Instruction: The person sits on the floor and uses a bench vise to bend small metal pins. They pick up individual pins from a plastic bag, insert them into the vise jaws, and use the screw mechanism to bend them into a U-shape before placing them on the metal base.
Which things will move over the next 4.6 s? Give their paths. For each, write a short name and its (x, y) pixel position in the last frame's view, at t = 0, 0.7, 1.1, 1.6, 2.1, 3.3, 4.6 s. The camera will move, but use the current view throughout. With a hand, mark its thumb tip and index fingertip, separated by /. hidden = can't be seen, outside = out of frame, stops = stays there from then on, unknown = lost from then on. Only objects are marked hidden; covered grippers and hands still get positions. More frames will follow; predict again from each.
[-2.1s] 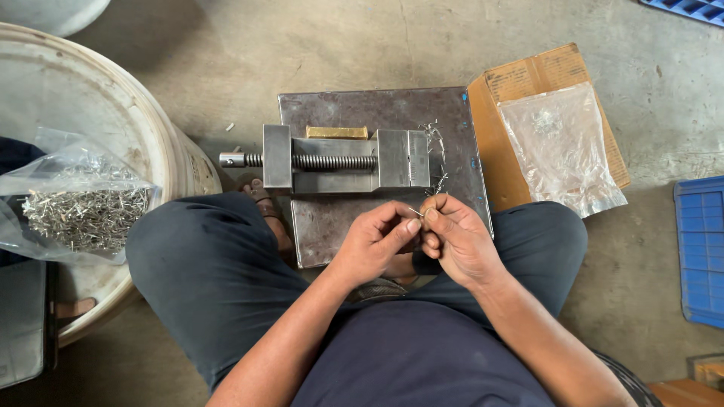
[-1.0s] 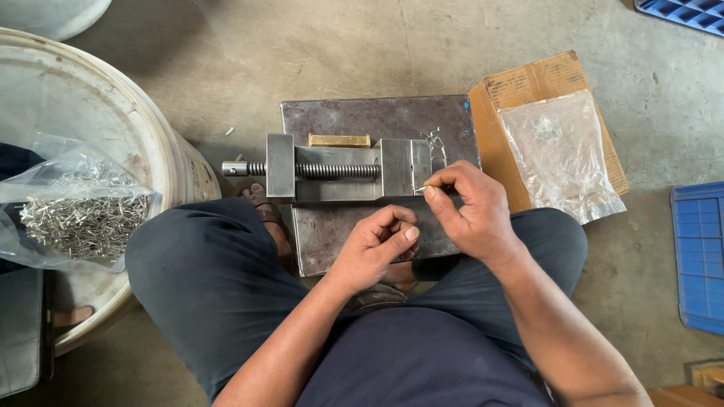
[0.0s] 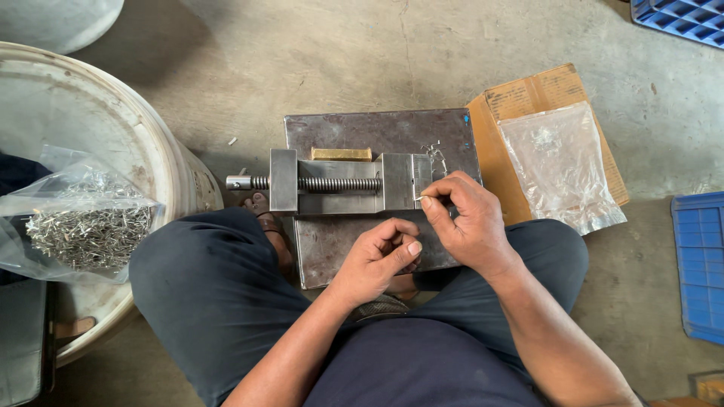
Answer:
small metal pin: hidden hidden hidden hidden (449, 208) (432, 215) hidden
right hand: (424, 199)/(428, 195) (426, 198)/(429, 194) (425, 205)/(426, 197) (457, 225)/(456, 217) (455, 216)/(457, 205) (440, 214)/(444, 209) (447, 200)/(445, 191)

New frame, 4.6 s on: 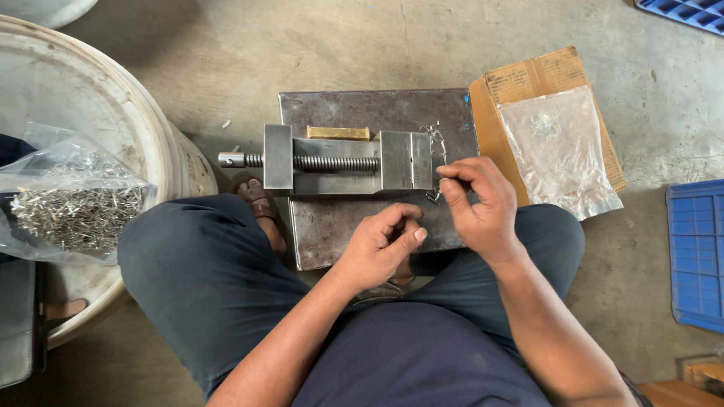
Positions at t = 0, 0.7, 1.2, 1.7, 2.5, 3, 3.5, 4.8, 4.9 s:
small metal pin: hidden hidden hidden (436, 194) (423, 216) (423, 219) (420, 222) (416, 184) (417, 185)
left hand: (422, 233)/(422, 219) (418, 230)/(419, 215) (419, 232)/(418, 215) (421, 232)/(420, 216) (426, 226)/(429, 212) (419, 225)/(423, 234) (417, 228)/(414, 241) (409, 218)/(411, 229) (408, 218)/(411, 228)
right hand: (445, 179)/(444, 169) (434, 198)/(434, 188) (432, 196)/(437, 191) (438, 191)/(437, 189) (426, 205)/(425, 204) (426, 212)/(424, 207) (426, 223)/(425, 210) (422, 184)/(426, 179) (428, 186)/(430, 178)

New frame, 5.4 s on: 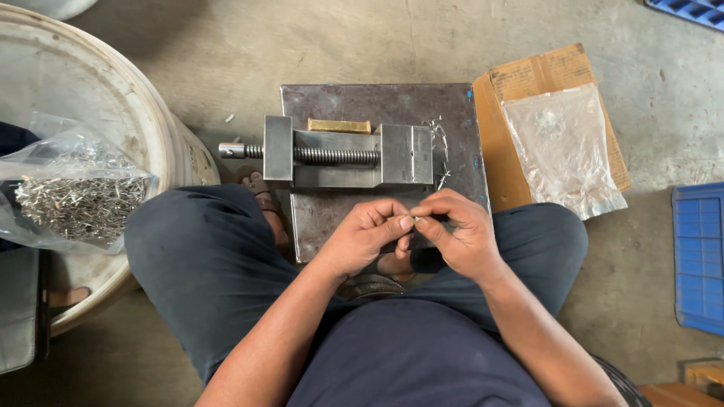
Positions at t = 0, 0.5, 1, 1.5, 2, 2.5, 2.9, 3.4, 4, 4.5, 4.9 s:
small metal pin: (415, 218) (418, 180) (415, 177) (435, 190) (424, 225) (435, 188) (420, 177) (416, 181) hidden hidden hidden
left hand: (407, 218)/(408, 230) (401, 208)/(413, 214) (401, 208)/(414, 213) (403, 212)/(417, 212) (414, 228)/(430, 226) (410, 216)/(416, 206) (417, 222)/(422, 195) (417, 223)/(423, 193) (414, 229)/(418, 196) (419, 230)/(413, 240) (419, 230)/(416, 236)
right hand: (411, 215)/(409, 205) (425, 182)/(431, 175) (421, 178)/(423, 171) (439, 202)/(439, 188) (428, 227)/(422, 225) (441, 189)/(447, 185) (426, 178)/(431, 172) (423, 180)/(422, 171) (444, 182)/(448, 166) (439, 197)/(444, 189) (431, 195)/(435, 189)

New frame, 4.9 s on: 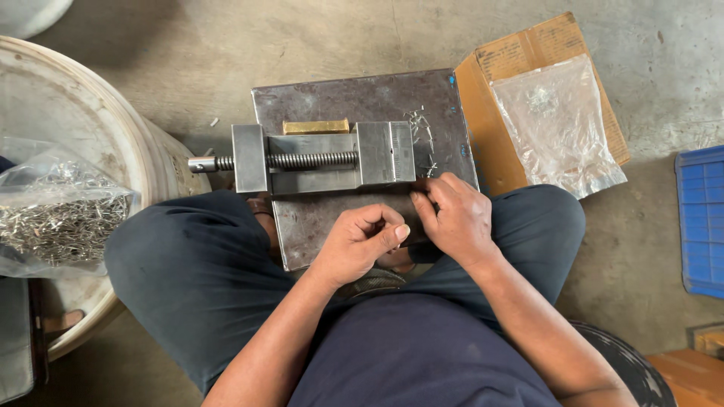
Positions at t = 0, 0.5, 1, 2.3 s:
small metal pin: hidden (412, 224) (407, 221) (402, 184)
left hand: (404, 231)/(402, 237) (406, 231)/(410, 224) (400, 226)/(401, 238) unknown
right hand: (415, 193)/(420, 186) (423, 221)/(419, 224) (410, 226)/(414, 219) (409, 183)/(414, 178)

